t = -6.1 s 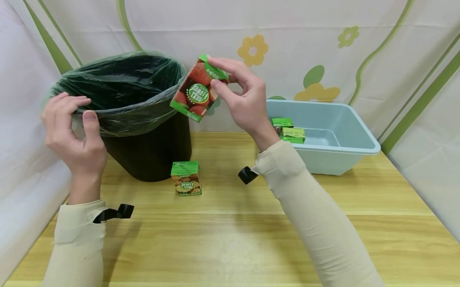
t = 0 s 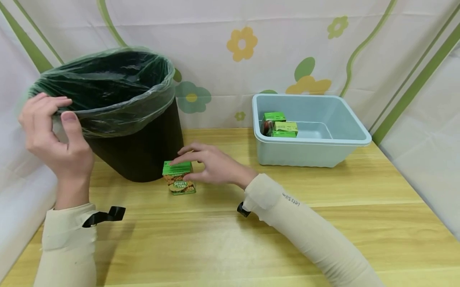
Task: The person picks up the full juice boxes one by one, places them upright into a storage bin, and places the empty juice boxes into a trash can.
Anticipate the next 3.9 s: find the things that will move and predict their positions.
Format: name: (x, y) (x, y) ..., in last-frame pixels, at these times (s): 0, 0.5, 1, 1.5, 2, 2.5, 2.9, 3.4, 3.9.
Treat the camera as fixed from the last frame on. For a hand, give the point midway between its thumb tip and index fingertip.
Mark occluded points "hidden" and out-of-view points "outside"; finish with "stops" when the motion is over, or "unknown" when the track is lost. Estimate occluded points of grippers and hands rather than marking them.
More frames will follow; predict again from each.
green pineapple juice box: (179, 178) (181, 176) (184, 169) (187, 149) (186, 129) (184, 109) (180, 92) (174, 72) hidden
right hand: (175, 173) (177, 174) (180, 166) (187, 143) (189, 120) (192, 96) (194, 76) (198, 54) unknown

